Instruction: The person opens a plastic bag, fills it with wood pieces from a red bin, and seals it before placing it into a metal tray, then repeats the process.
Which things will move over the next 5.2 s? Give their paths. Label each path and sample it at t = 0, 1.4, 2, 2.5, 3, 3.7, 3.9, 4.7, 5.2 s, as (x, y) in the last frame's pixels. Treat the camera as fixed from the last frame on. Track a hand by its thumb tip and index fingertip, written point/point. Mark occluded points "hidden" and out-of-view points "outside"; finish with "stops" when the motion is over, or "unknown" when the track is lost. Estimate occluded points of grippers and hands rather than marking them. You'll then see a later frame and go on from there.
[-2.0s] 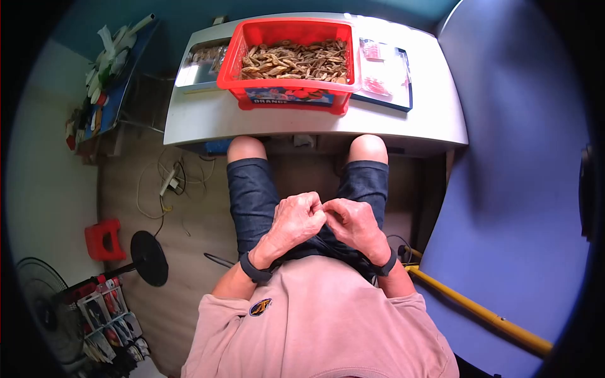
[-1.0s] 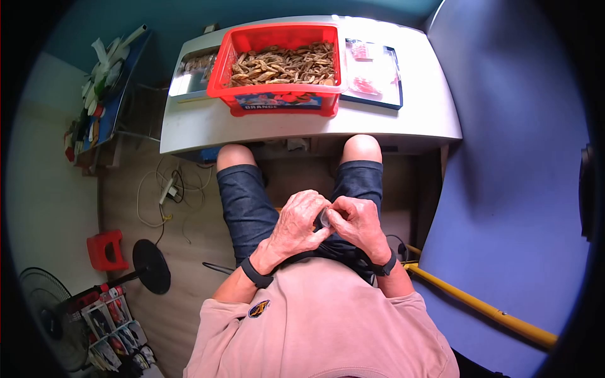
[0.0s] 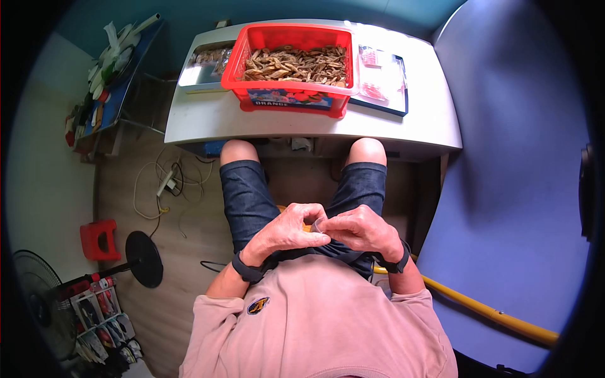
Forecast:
small clear zip bag: (319, 226) (298, 217) (295, 225) (296, 222) (304, 216) (303, 135) (309, 100) (296, 69) (291, 66)
left hand: (327, 242)/(321, 229) (308, 230)/(306, 223) (307, 240)/(303, 231) (303, 239)/(309, 223) (318, 240)/(321, 224) (316, 158)/(308, 146) (320, 119)/(312, 107) (300, 77)/(290, 63) (296, 71)/(287, 59)
right hand: (328, 236)/(322, 228) (304, 228)/(303, 221) (302, 234)/(300, 227) (306, 230)/(303, 223) (313, 228)/(308, 222) (339, 124)/(330, 116) (326, 72)/(321, 67) (273, 58)/(267, 54) (260, 69)/(257, 63)

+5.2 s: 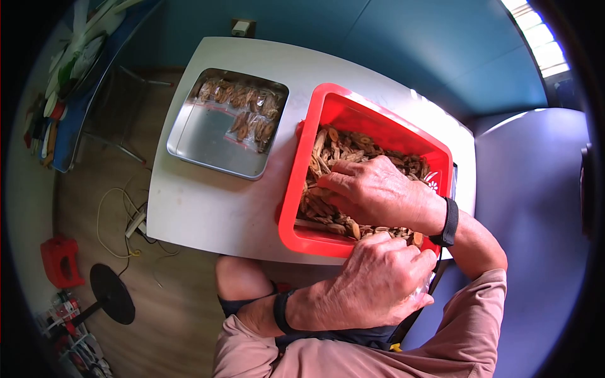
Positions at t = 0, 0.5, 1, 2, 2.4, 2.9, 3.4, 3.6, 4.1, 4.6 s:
small clear zip bag: (423, 286) (397, 246) (389, 230) (388, 231) (388, 228) (343, 202) (340, 193) stops
flat wood slice: hidden (415, 188) (433, 241) hidden hidden hidden hidden hidden hidden hidden
left hand: (425, 295)/(420, 269) (414, 263)/(398, 244) (411, 250)/(390, 230) (413, 248)/(391, 224) (410, 243)/(388, 225) (378, 211)/(349, 206) (378, 205)/(347, 198) stops
right hand: (341, 202)/(337, 187) (425, 196)/(423, 181) (443, 247)/(444, 233) (402, 250)/(406, 237) (405, 243)/(411, 233) (418, 224)/(414, 218) (403, 215)/(389, 208) (400, 213)/(388, 207) (400, 207)/(389, 200) (383, 195)/(372, 180)

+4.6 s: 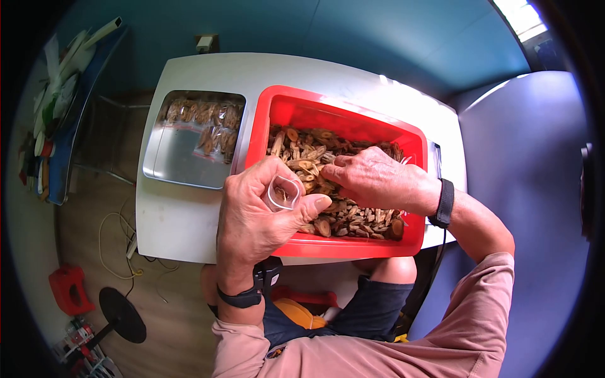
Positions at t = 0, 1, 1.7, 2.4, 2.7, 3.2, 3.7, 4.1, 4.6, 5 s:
small clear zip bag: (283, 194) (356, 230) (353, 228) (394, 269) (393, 334) (384, 363) (393, 361) (403, 352) (395, 353) (378, 356)
left hand: (329, 201)/(294, 197) (383, 240)/(356, 224) (370, 232)/(352, 216) (387, 292)/(391, 236) (390, 344)/(396, 322) (385, 369)/(383, 363) (400, 369)/(399, 359) (399, 353)/(402, 345) (395, 351)/(398, 346) (380, 352)/(380, 352)
right hand: (350, 188)/(336, 175) (399, 234)/(403, 220) (366, 242)/(366, 228) (411, 270)/(415, 262) (410, 333)/(414, 330) (392, 366)/(396, 365) (401, 359)/(403, 354) (412, 353)/(411, 349) (406, 352)/(408, 350) (393, 355)/(397, 354)

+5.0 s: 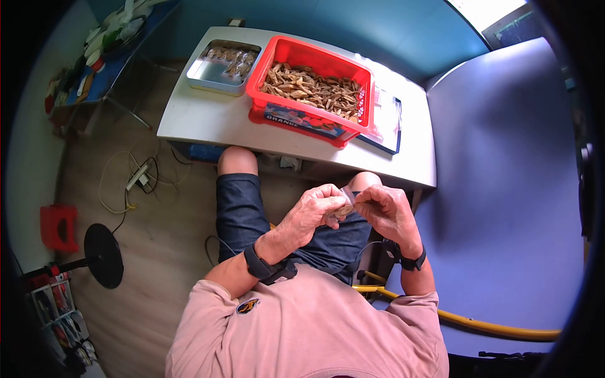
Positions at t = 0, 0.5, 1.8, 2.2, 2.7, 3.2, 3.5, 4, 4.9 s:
small clear zip bag: (342, 205) (344, 201) (336, 122) (300, 64) (303, 66) (328, 76) (347, 103) (358, 152) (375, 209)
thin wood piece: hidden hidden hidden hidden hidden (360, 91) (379, 105) (380, 155) (382, 213)
left hand: (343, 197)/(344, 202) (340, 195)/(343, 199) (325, 105)/(335, 118) (286, 56)/(299, 58) (287, 58)/(298, 59) (314, 63)/(328, 74) (336, 86)/(352, 99) (347, 133)/(360, 147) (368, 187)/(378, 200)
right hand: (357, 205)/(360, 201) (357, 207)/(358, 203) (368, 119)/(366, 119) (356, 97)/(354, 95) (357, 108)/(357, 104) (369, 95)/(370, 90) (387, 111)/(391, 105) (392, 162)/(394, 157) (392, 219)/(399, 213)

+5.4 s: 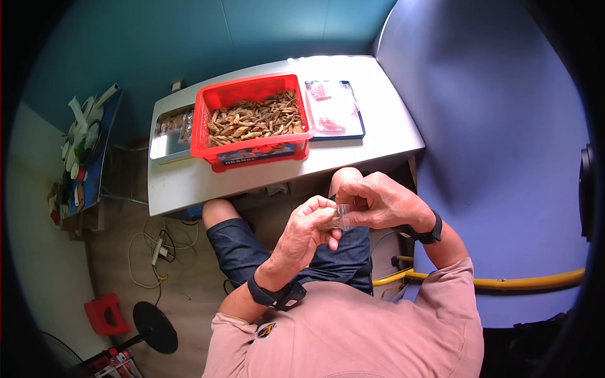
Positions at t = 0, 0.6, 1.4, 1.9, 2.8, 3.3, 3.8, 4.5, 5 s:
small clear zip bag: (336, 218) (331, 214) (322, 217) (324, 216) (323, 221) (315, 217) (301, 219) (273, 217) (163, 185)
left hand: (328, 205)/(337, 207) (332, 211)/(329, 202) (318, 218)/(325, 220) (317, 217)/(325, 216) (324, 221)/(327, 224) (308, 212)/(314, 218) (288, 207)/(297, 213) (261, 213)/(267, 210) (159, 180)/(164, 178)
right hand: (348, 223)/(353, 213) (345, 222)/(335, 198) (330, 217)/(335, 220) (332, 221)/(337, 225) (336, 220)/(338, 226) (323, 216)/(327, 221) (304, 224)/(314, 227) (278, 217)/(284, 222) (282, 229)/(286, 232)

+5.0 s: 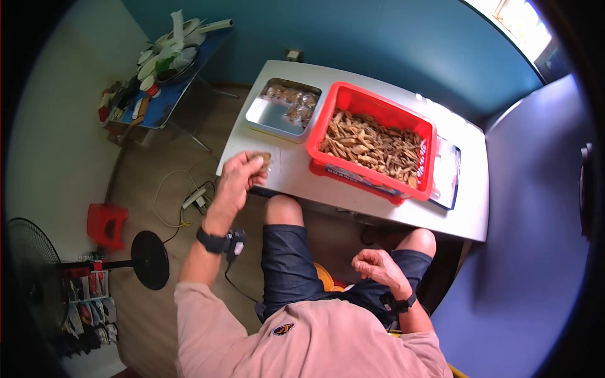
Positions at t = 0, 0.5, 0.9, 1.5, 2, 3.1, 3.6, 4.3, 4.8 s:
small clear zip bag: (260, 163) (264, 109) (276, 112) (283, 110) (286, 110) hidden hidden hidden hidden
small clear zip bag: hidden hidden hidden hidden hidden (441, 183) (440, 179) (440, 181) (454, 203)
left hand: (259, 157)/(264, 156) (266, 99)/(269, 101) (275, 104)/(282, 103) (276, 97)/(279, 91) (280, 103)/(278, 102) (310, 234)/(317, 229) stops
right hand: (355, 264)/(355, 267) (354, 265)/(353, 266) (350, 268)/(350, 265) (349, 269)/(350, 267) (350, 272)/(352, 269) (453, 179)/(448, 182) (447, 176)/(442, 179) (446, 177)/(445, 182) (460, 203)/(462, 207)

